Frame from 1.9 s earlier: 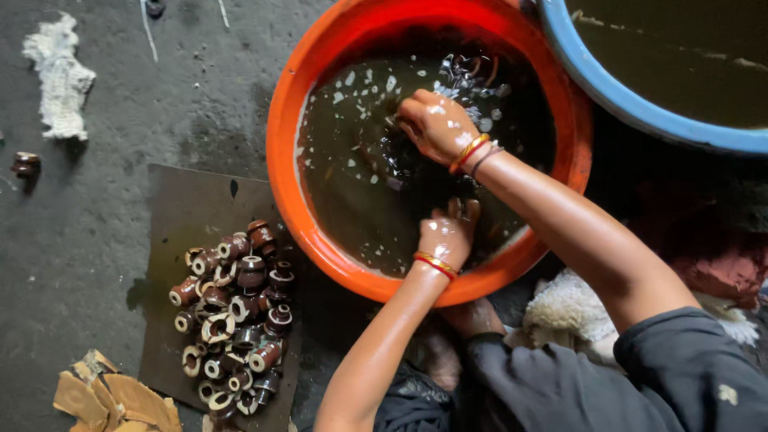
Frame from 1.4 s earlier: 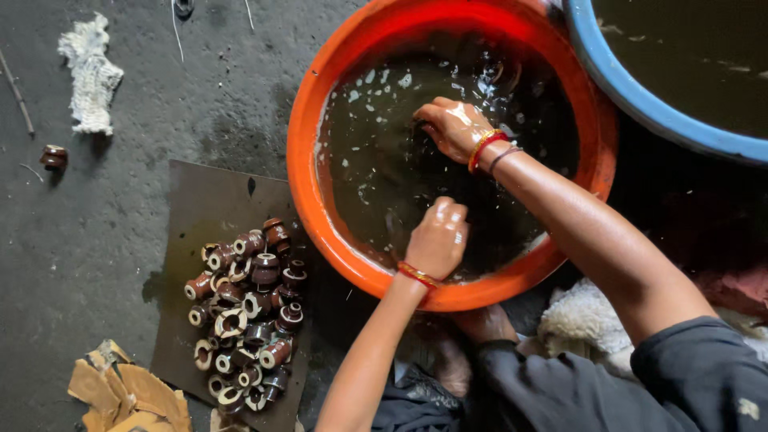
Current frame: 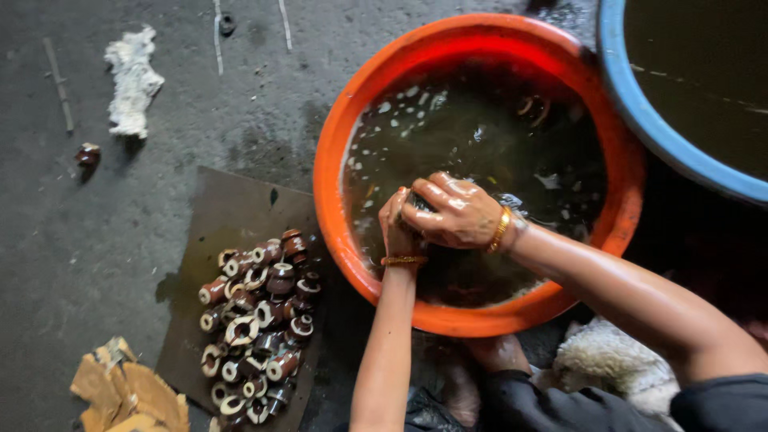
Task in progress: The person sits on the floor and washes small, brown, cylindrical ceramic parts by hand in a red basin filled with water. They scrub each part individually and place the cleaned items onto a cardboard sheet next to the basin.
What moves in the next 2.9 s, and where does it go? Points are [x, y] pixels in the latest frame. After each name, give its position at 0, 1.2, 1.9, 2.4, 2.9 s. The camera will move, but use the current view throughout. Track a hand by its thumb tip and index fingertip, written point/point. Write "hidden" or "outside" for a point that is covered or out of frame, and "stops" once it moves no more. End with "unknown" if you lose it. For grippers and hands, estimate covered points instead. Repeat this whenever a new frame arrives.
dark scrubbing rag: [421, 200] [449, 150] [442, 198] [440, 196] [474, 185]
brown ceramic part with white end: [408, 206] [419, 194] [430, 195] [430, 195] [411, 223]
left hand: [396, 192]/[414, 195] [427, 185]/[420, 176] [411, 182]/[429, 198] [412, 184]/[431, 190] [374, 188]/[409, 190]
right hand: [422, 224]/[407, 211] [455, 150]/[440, 137] [437, 208]/[436, 198] [435, 197]/[443, 193] [475, 154]/[479, 167]

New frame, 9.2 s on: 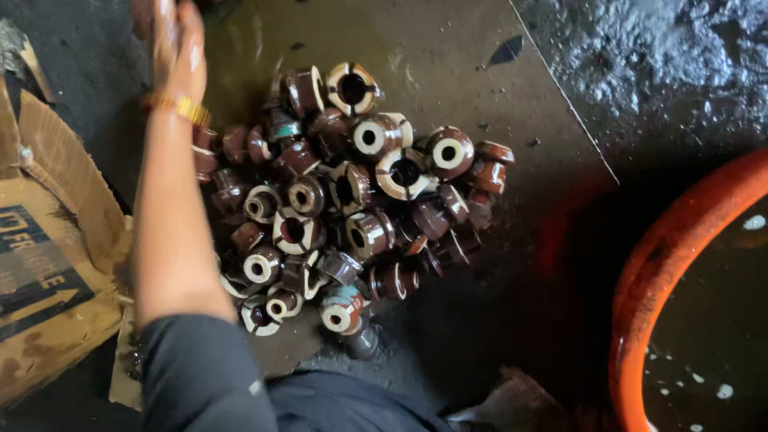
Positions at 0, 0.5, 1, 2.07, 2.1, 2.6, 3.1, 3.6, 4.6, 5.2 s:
dark scrubbing rag: hidden hidden hidden outside outside outside outside outside [296, 16] [327, 1]
brown ceramic part with white end: hidden [234, 46] [247, 95] [236, 61] [236, 61] [236, 61] [236, 61] [220, 56] hidden hidden

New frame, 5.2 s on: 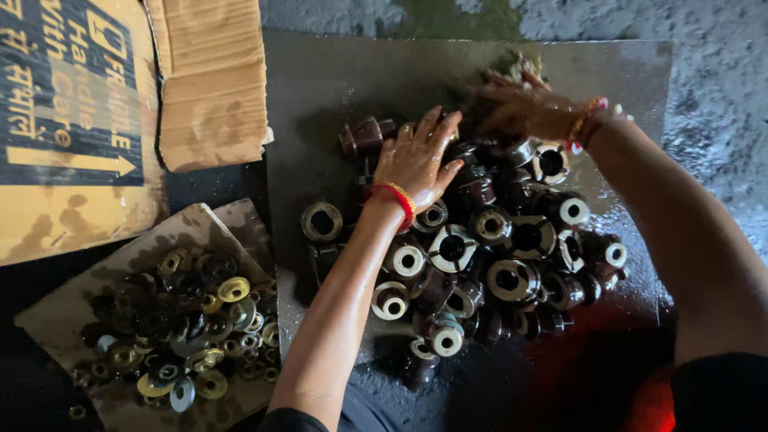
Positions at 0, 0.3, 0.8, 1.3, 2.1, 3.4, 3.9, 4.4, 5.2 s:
dark scrubbing rag: [510, 86] [522, 129] [516, 70] [408, 45] [519, 108] outside outside hidden hidden
right hand: [497, 131]/[478, 131] [546, 124]/[527, 124] [505, 121]/[494, 73] [410, 89]/[378, 67] [511, 134]/[481, 129] outside outside outside outside

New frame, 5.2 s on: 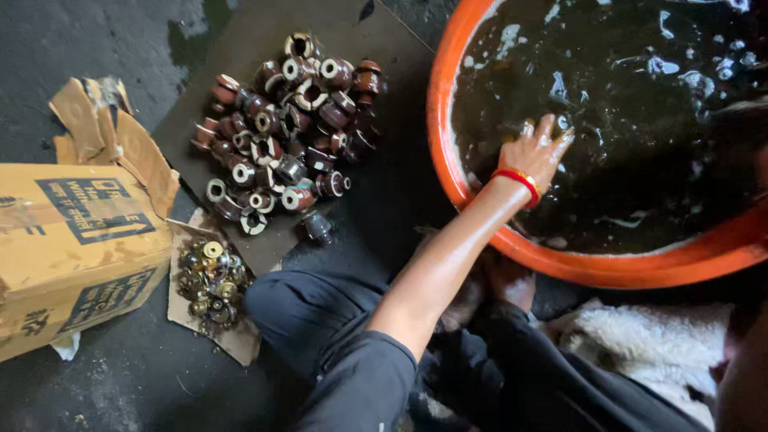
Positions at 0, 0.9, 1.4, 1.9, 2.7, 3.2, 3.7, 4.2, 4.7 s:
dark scrubbing rag: hidden hidden hidden hidden [700, 107] [681, 127] [663, 146] [654, 127] [592, 119]
dark brown ceramic part: [316, 227] [316, 227] [310, 217] [277, 156] hidden hidden hidden hidden hidden
brown ceramic part with notched rim: hidden hidden hidden hidden hidden hidden [547, 129] [519, 116] [560, 92]
left hand: [557, 154]/[578, 126] [490, 154]/[488, 125] [324, 211]/[301, 210] [292, 151]/[267, 141] [572, 162]/[585, 107] [556, 151]/[561, 121] [550, 127]/[558, 103] [510, 93]/[531, 78] [539, 72]/[573, 78]
right hand: [658, 161]/[703, 102] [641, 165]/[662, 112] unknown

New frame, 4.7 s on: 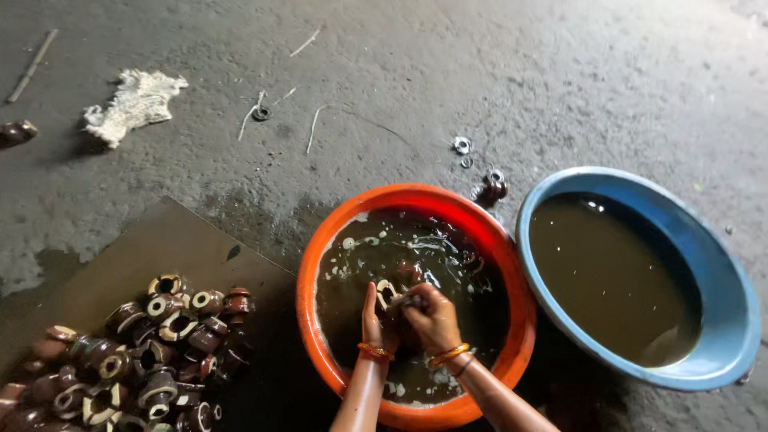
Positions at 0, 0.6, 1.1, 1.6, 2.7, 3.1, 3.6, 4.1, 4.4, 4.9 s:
dark scrubbing rag: [410, 310] [427, 297] [412, 290] [424, 302] [427, 285] [410, 290] [401, 310] [405, 306] [415, 300] [448, 293]
brown ceramic part with notched rim: [386, 296] [390, 292] [393, 297] [410, 305] [371, 299] [388, 309] [383, 315] [393, 309] [401, 306] [422, 292]
left hand: [369, 286]/[391, 287] [370, 279]/[391, 273] [378, 272]/[392, 270] [402, 275]/[419, 269] [387, 285]/[375, 293] [389, 316]/[377, 287] [381, 289]/[396, 291] [386, 294]/[401, 290] [397, 300]/[398, 296] [439, 298]/[422, 278]
right hand: [406, 307]/[410, 294] [432, 295]/[435, 291] [411, 290]/[412, 282] [421, 325]/[419, 298] [436, 312]/[426, 288] [416, 303]/[412, 285] [405, 316]/[396, 296] [415, 312]/[408, 295] [413, 306]/[411, 293] [443, 303]/[440, 281]

